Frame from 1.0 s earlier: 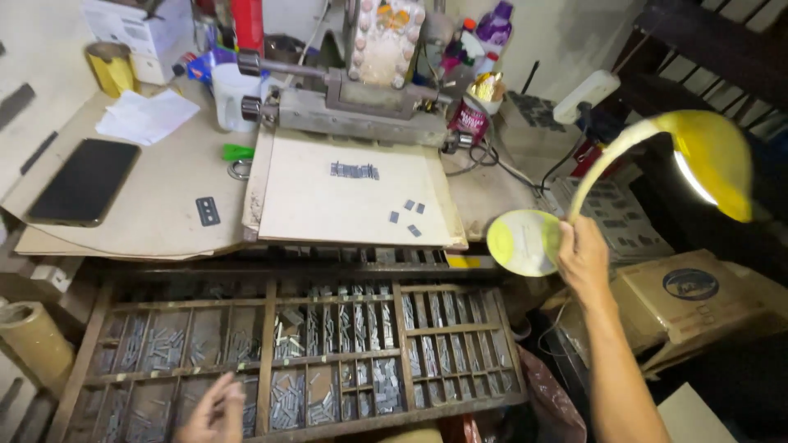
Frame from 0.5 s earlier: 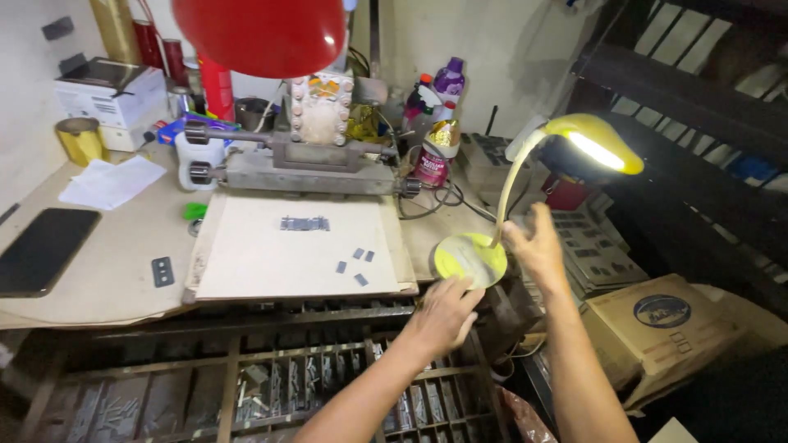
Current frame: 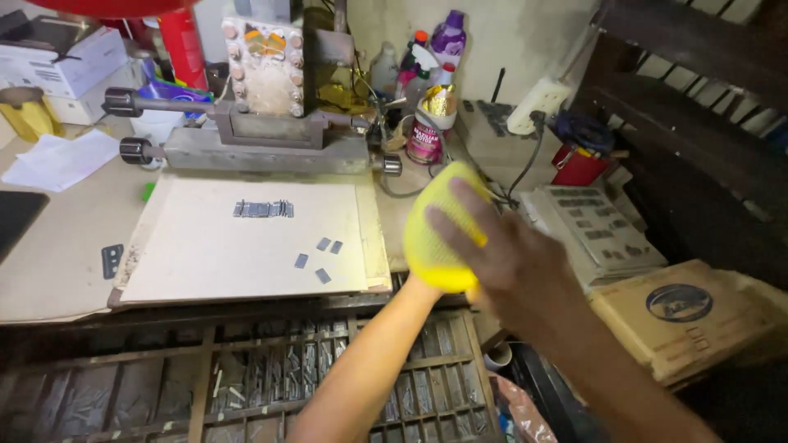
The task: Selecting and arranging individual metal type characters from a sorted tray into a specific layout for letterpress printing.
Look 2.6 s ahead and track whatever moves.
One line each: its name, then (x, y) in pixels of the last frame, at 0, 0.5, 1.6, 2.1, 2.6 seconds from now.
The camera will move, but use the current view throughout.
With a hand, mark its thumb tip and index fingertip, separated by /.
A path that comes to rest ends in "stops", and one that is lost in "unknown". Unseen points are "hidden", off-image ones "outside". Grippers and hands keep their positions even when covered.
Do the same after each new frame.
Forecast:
yellow gooseneck desk lamp: (452, 228) (492, 191) (487, 185) stops
left hand: (477, 263)/(476, 236) (452, 271)/(467, 248) unknown
right hand: (508, 249)/(463, 186) (498, 237)/(572, 171) unknown

